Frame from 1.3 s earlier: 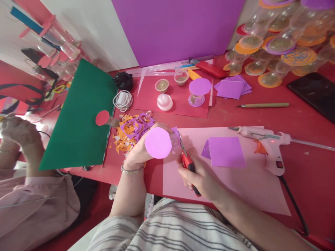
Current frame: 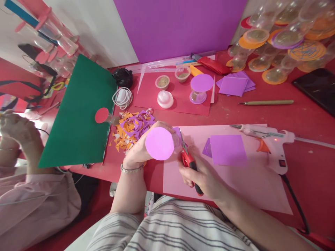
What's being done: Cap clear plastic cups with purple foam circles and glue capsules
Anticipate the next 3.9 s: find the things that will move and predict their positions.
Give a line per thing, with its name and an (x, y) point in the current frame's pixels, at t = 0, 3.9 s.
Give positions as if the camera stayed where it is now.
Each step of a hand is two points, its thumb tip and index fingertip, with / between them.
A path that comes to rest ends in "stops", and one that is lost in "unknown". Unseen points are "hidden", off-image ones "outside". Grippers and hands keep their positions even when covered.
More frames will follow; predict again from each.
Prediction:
left hand: (171, 154)/(169, 133) (170, 146)/(174, 136)

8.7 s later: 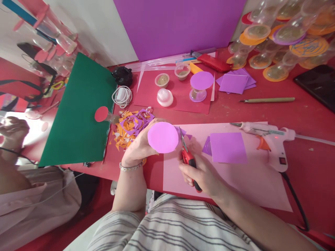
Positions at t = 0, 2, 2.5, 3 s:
clear cup hourglass with round purple foam caps: (164, 137) (163, 137) (162, 130) (160, 120)
right hand: (177, 165)/(181, 160) (176, 166)/(178, 162) (175, 165)/(178, 162) (174, 171)/(176, 165)

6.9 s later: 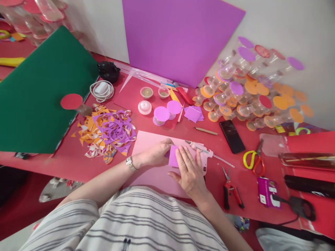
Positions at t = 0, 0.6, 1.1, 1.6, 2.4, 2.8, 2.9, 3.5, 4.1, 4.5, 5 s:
clear cup hourglass with square purple foam ends: (176, 155) (171, 148) (175, 152) (157, 133) (165, 146) (173, 153) (173, 154) (168, 157) (172, 158) stops
left hand: (172, 158)/(175, 157) (171, 152)/(171, 153) (171, 153)/(174, 152) (162, 139)/(160, 132) (167, 152)/(166, 145) (169, 157)/(170, 151) (168, 158)/(169, 148) (157, 162)/(159, 150) (154, 167)/(156, 152) (158, 165)/(161, 152) (168, 162)/(171, 158)
right hand: (169, 169)/(176, 149) (181, 169)/(189, 146) (186, 173)/(182, 167) (185, 171)/(181, 166) (191, 171)/(188, 165) (191, 169)/(188, 164) (190, 169)/(189, 162) (169, 173)/(176, 153) (188, 173)/(186, 165) (196, 169)/(192, 163) (210, 134)/(206, 131)

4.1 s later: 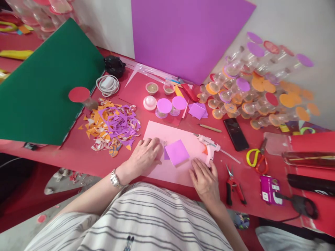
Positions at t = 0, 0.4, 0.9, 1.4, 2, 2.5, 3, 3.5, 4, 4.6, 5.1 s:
clear cup hourglass with square purple foam ends: (176, 152) (176, 152) (175, 154) (175, 155) (172, 140) (170, 139) (170, 140) (170, 141) stops
craft knife with wooden handle: (210, 128) (210, 128) (208, 127) (211, 120) stops
left hand: (158, 161)/(159, 147) (162, 160)/(165, 147) (172, 157)/(175, 153) (173, 156)/(176, 155) (169, 143)/(169, 139) (167, 143)/(169, 139) (164, 145)/(163, 141) (165, 150)/(162, 138) (162, 151)/(160, 140) stops
right hand: (191, 168)/(190, 160) (200, 164)/(196, 158) (214, 131)/(210, 128) (213, 125)/(212, 125) (190, 143)/(193, 128) (163, 155)/(165, 136) (166, 154)/(165, 137) (167, 152)/(166, 136) (171, 146)/(173, 127) (167, 159)/(172, 139) (168, 155)/(173, 137)

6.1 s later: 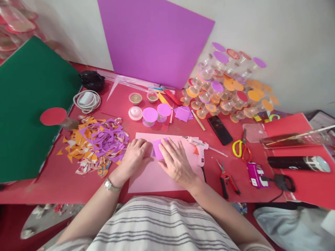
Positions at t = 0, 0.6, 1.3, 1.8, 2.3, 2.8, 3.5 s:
left hand: (149, 157)/(150, 147) (148, 154)/(150, 147) (148, 150)/(148, 146) stops
right hand: (159, 159)/(158, 142) (209, 132)/(216, 121) (212, 133)/(221, 127) (212, 133)/(221, 128) (212, 135)/(223, 127) (232, 140)/(225, 139) (225, 132)/(224, 126)

